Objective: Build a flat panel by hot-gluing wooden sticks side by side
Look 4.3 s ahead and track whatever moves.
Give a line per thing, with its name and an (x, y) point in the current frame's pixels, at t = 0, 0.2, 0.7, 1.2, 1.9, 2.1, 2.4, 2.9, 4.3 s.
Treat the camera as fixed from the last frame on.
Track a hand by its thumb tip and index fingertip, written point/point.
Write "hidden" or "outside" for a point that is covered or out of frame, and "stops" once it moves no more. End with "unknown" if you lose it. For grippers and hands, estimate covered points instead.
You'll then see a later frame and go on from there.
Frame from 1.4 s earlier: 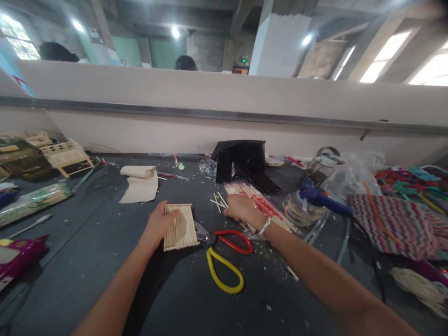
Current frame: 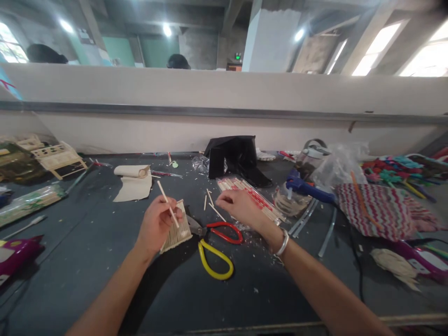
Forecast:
thin wooden stick: (168, 204) (180, 192) (160, 192) (153, 215) (154, 244) (154, 243) (154, 244) (153, 240) (171, 231)
thin wooden stick: (218, 213) (218, 213) (219, 208) (180, 232) (172, 244) (172, 245) (175, 243) (174, 245) hidden
left hand: (175, 205)/(174, 207) (182, 203)/(183, 205) (174, 199)/(174, 205) (157, 224)/(160, 228) (157, 256)/(162, 253) (156, 256)/(160, 251) (157, 252)/(160, 254) (156, 251)/(158, 254) (160, 247)/(168, 235)
right hand: (218, 204)/(218, 210) (225, 207)/(224, 211) (217, 203)/(215, 209) (191, 225)/(185, 228) (186, 237)/(181, 243) (184, 240)/(179, 245) (188, 237)/(185, 240) (191, 245)/(192, 244) (192, 238)/(192, 240)

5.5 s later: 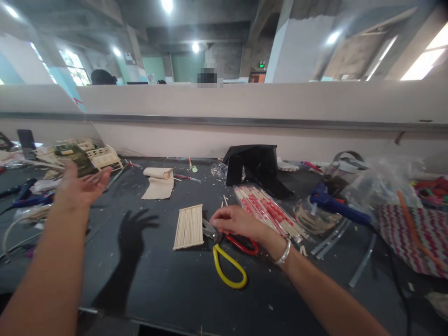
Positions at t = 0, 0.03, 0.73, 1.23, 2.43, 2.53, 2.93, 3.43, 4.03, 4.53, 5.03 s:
flat panel of glued wooden sticks: (189, 227) (189, 227) (189, 227) (189, 227) (196, 228) (196, 211) (204, 226) (219, 245) (207, 240) (219, 243) (211, 213)
right hand: (212, 224)/(212, 227) (212, 224)/(212, 227) (235, 192)/(232, 213) (207, 222)/(211, 228) (213, 222)/(216, 225) (224, 211)/(225, 217) (230, 224)/(230, 198) (226, 224)/(220, 218) (254, 202)/(251, 214) (218, 232)/(214, 220) (254, 196)/(258, 204)

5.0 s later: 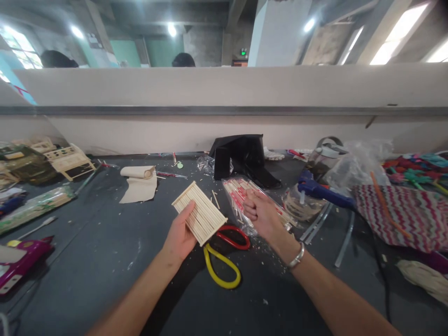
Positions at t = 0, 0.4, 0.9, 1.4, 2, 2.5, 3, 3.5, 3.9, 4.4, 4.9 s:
flat panel of glued wooden sticks: (199, 214) (195, 210) (192, 208) (191, 209) (206, 223) (210, 233) (210, 231) (213, 234) (212, 240) stops
left hand: (195, 204)/(200, 200) (190, 202)/(197, 199) (186, 201)/(195, 199) (188, 202)/(191, 198) (209, 213)/(212, 210) (216, 218)/(216, 216) (217, 218)/(215, 215) (220, 221)/(217, 219) (219, 225)/(222, 224) stops
right hand: (244, 192)/(248, 199) (224, 210)/(219, 211) (212, 229)/(214, 243) (275, 176)/(275, 194) (227, 205)/(221, 204) (229, 203)/(227, 207) (231, 205)/(228, 206) (235, 209)/(234, 212) (239, 210)/(239, 217) (240, 212)/(242, 218) (240, 212)/(243, 219)

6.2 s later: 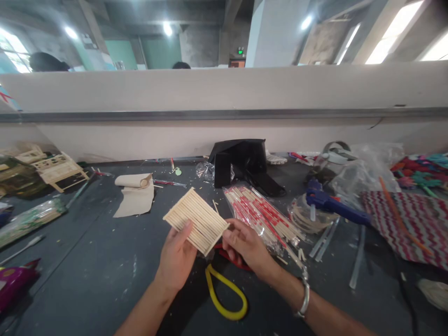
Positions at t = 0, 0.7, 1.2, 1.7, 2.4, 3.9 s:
flat panel of glued wooden sticks: (196, 222) (226, 251) (232, 273) (210, 234) (201, 234) (175, 224)
left hand: (194, 221)/(194, 210) (220, 255)/(227, 229) (222, 254)/(232, 241) (206, 226)/(211, 219) (201, 224)/(206, 218) (172, 213)/(178, 207)
right hand: (225, 230)/(222, 227) (256, 227)/(250, 219) (251, 231)/(241, 226) (229, 231)/(227, 231) (225, 232)/(224, 233) (235, 278)/(219, 252)

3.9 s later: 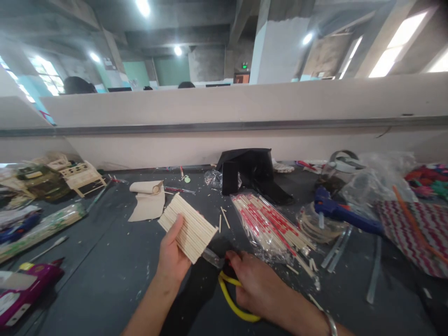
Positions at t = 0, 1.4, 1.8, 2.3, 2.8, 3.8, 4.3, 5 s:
flat panel of glued wooden sticks: (188, 228) (235, 257) (236, 259) (233, 268) (214, 233) (227, 233) (228, 220) (228, 209)
scissors with red and yellow handles: (227, 276) (252, 238) (249, 239) (242, 247) (265, 255) (256, 269) (249, 260) (246, 247)
left hand: (184, 217)/(190, 212) (231, 243)/(233, 225) (220, 233)/(226, 221) (226, 241)/(228, 234) (215, 240)/(221, 229) (231, 248)/(236, 245) (225, 236)/(231, 234) (223, 225)/(222, 211)
right hand: (245, 285)/(228, 258) (246, 240)/(241, 219) (246, 244)/(237, 226) (243, 249)/(231, 230) (259, 255)/(246, 227) (261, 273)/(239, 241) (253, 258)/(232, 229) (250, 247)/(234, 227)

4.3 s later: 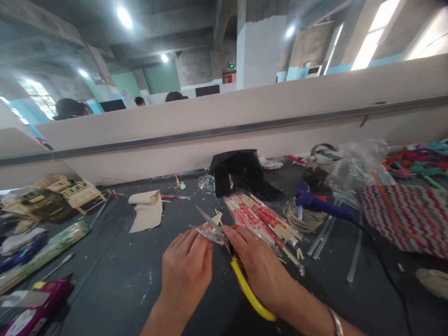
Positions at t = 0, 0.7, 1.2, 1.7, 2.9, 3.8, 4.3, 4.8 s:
flat panel of glued wooden sticks: (212, 223) (212, 214) (199, 234) (202, 229) (208, 226) (180, 228) (217, 275) (232, 287)
scissors with red and yellow handles: (232, 256) (232, 245) (238, 257) (246, 261) (250, 256) (248, 267) (253, 271) (267, 290)
left hand: (210, 237)/(215, 235) (209, 228)/(207, 216) (187, 242)/(206, 249) (213, 255)/(212, 243) (214, 249)/(216, 245) (214, 243)/(210, 236) (226, 266)/(224, 248) (232, 279)/(232, 256)
right hand: (239, 254)/(219, 230) (238, 245)/(222, 228) (241, 256)/(225, 233) (244, 255)/(229, 229) (250, 252)/(236, 236) (241, 269)/(227, 251) (237, 272)/(230, 271) (239, 258)/(223, 270)

